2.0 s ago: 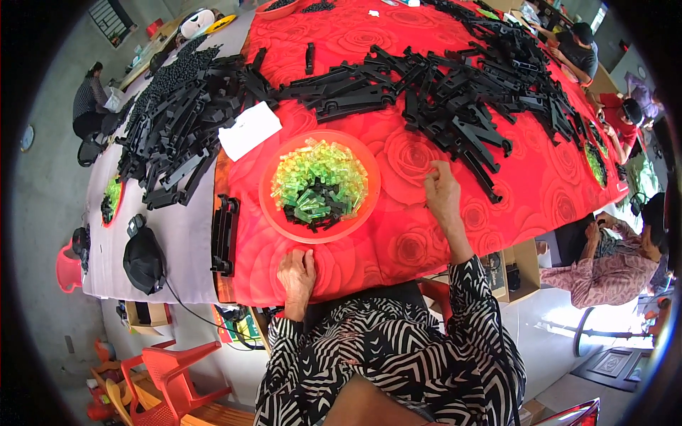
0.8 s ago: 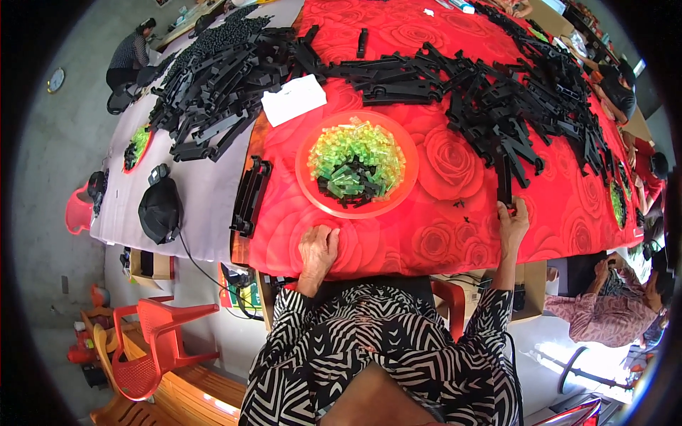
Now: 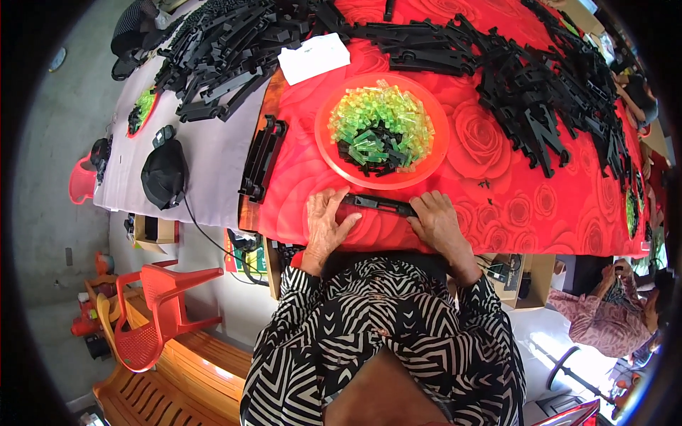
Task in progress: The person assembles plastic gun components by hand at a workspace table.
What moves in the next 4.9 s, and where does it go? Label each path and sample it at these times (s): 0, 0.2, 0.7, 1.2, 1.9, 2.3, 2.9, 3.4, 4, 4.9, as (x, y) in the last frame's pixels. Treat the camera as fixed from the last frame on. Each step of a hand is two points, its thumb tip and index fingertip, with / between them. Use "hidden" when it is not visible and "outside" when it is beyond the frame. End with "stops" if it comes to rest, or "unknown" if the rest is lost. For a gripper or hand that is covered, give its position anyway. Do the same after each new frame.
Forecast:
small yellow translucent vial: hidden hidden hidden (404, 139) (383, 215) (380, 216) hidden hidden hidden (385, 219)
left hand: (358, 215)/(345, 189) (359, 214)/(347, 198) (358, 216)/(347, 204) (358, 217)/(352, 199) (356, 228)/(348, 209) (377, 232)/(376, 215) (376, 231)/(374, 214) (379, 231)/(381, 215) (379, 226)/(380, 216) (377, 225)/(377, 214)
right hand: (412, 221)/(415, 204) (412, 215)/(417, 198) (413, 146)/(413, 139) (404, 141)/(409, 134) (396, 221)/(392, 213) (394, 228)/(387, 214) (391, 231)/(386, 216) (394, 229)/(387, 215) (395, 230)/(390, 214) (392, 234)/(394, 217)

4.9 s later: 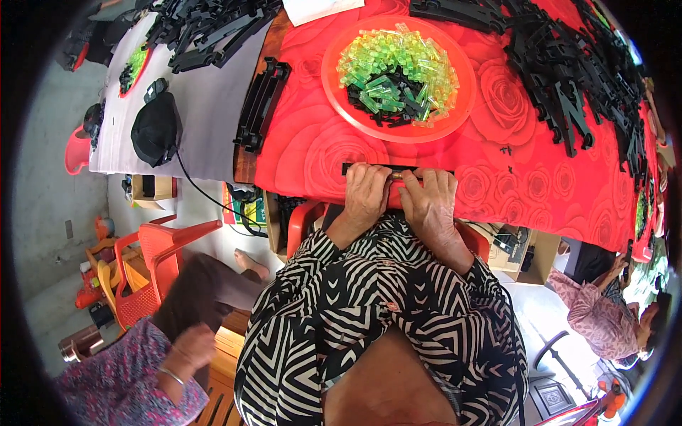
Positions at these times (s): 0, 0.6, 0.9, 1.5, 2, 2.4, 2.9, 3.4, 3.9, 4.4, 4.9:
right hand: (403, 192)/(407, 174) (405, 192)/(410, 173) (405, 191)/(407, 173) (408, 188)/(411, 175) (402, 181)/(408, 174) (405, 178)/(408, 176) (409, 177)/(411, 176) (406, 177)/(410, 174) (408, 186)/(408, 176) stops

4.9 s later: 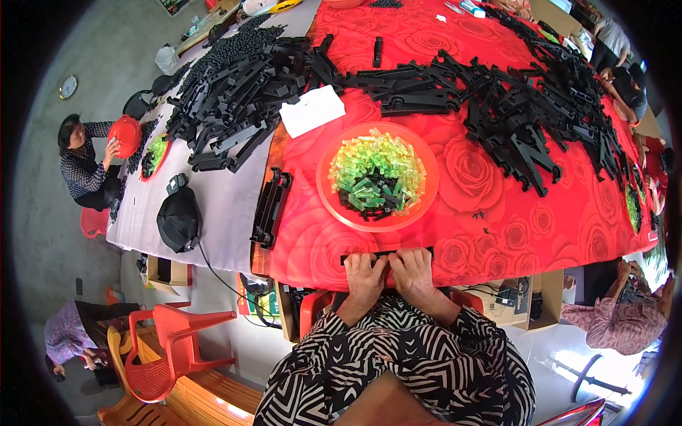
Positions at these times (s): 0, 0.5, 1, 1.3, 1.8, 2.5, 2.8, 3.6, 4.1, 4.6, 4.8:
small green translucent vial: hidden hidden hidden hidden hidden (381, 196) (411, 222) (408, 246) (415, 242) (427, 230) (440, 229)
left hand: (382, 267)/(384, 257) (377, 268)/(378, 254) (378, 266)/(378, 259) (379, 267)/(377, 258) (378, 271)/(377, 263) (373, 275)/(372, 267) (369, 263)/(370, 254) (379, 271)/(372, 255) (383, 279)/(373, 260) (389, 269)/(378, 253) (382, 263)/(376, 262)
right hand: (396, 267)/(393, 255) (385, 271)/(381, 255) (396, 269)/(394, 251) (401, 269)/(404, 243) (424, 224)/(423, 217) (387, 202)/(394, 196) (409, 230)/(421, 225) (405, 248)/(413, 248) (407, 244)/(418, 244) (416, 233)/(427, 234) (429, 230)/(439, 229)

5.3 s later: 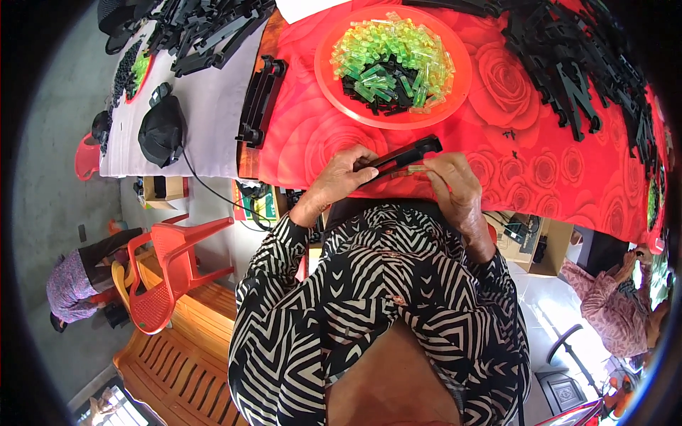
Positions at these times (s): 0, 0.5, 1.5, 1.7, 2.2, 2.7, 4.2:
long black plastic frame: (387, 165) (387, 177) (388, 179) (388, 179) (387, 175) (387, 175) (385, 161)
small green translucent vial: (417, 168) (397, 168) (396, 179) (394, 178) (394, 174) hidden (406, 172)
left hand: (377, 170)/(376, 164) (384, 177)/(388, 175) (387, 185)/(394, 165) (386, 184)/(390, 167) (384, 181)/(387, 166) (384, 181)/(386, 166) (371, 166)/(378, 157)
right hand: (428, 174)/(430, 164) (414, 168)/(412, 161) (409, 190)/(403, 175) (409, 190)/(403, 173) (407, 188)/(400, 169) (403, 191)/(397, 172) (414, 179)/(413, 168)

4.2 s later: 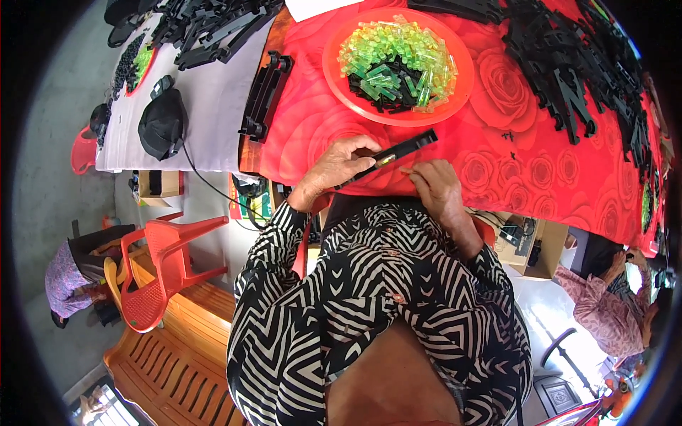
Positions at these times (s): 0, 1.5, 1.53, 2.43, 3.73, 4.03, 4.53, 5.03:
small green translucent vial: (406, 170) hidden hidden (395, 162) (393, 162) (389, 167) (390, 162) hidden
left hand: (372, 163)/(379, 154) (399, 167)/(399, 157) (399, 167)/(399, 157) (387, 166)/(392, 153) (383, 177)/(376, 157) (387, 176)/(382, 165) (383, 170)/(380, 161) (397, 170)/(392, 161)
right hand: (414, 177)/(413, 166) (410, 168)/(403, 157) (410, 168)/(404, 157) (407, 170)/(400, 159) (402, 163)/(399, 154) (401, 173)/(394, 163) (400, 165)/(397, 156) (401, 163)/(400, 158)

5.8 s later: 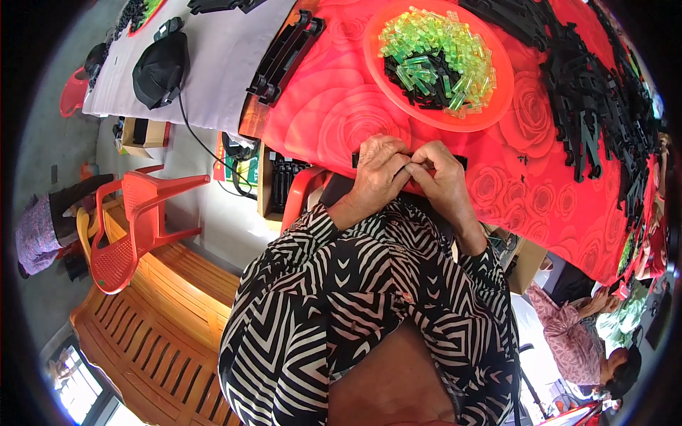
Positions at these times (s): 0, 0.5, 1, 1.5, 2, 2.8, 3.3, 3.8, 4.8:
long black plastic frame: (409, 162) (408, 162) (407, 161) (408, 161) (416, 156) (424, 177) (425, 166) (408, 148) (414, 151)
small green translucent vial: hidden hidden hidden (407, 161) (476, 155) (470, 151) (472, 150) (496, 126) hidden
left hand: (411, 169)/(407, 163) (413, 168)/(409, 160) (412, 171)/(408, 163) (407, 169)/(408, 153) (400, 159)/(402, 154) (410, 165)/(419, 180) (410, 176)/(403, 178) (399, 157)/(399, 150) (404, 162)/(405, 153)
right hand: (411, 165)/(419, 162) (409, 166)/(425, 161) (402, 165)/(423, 165) (415, 162)/(426, 161) (485, 160)/(486, 166) (476, 154)/(479, 160) (475, 155)/(480, 162) (501, 136)/(502, 142) (431, 54)/(443, 55)

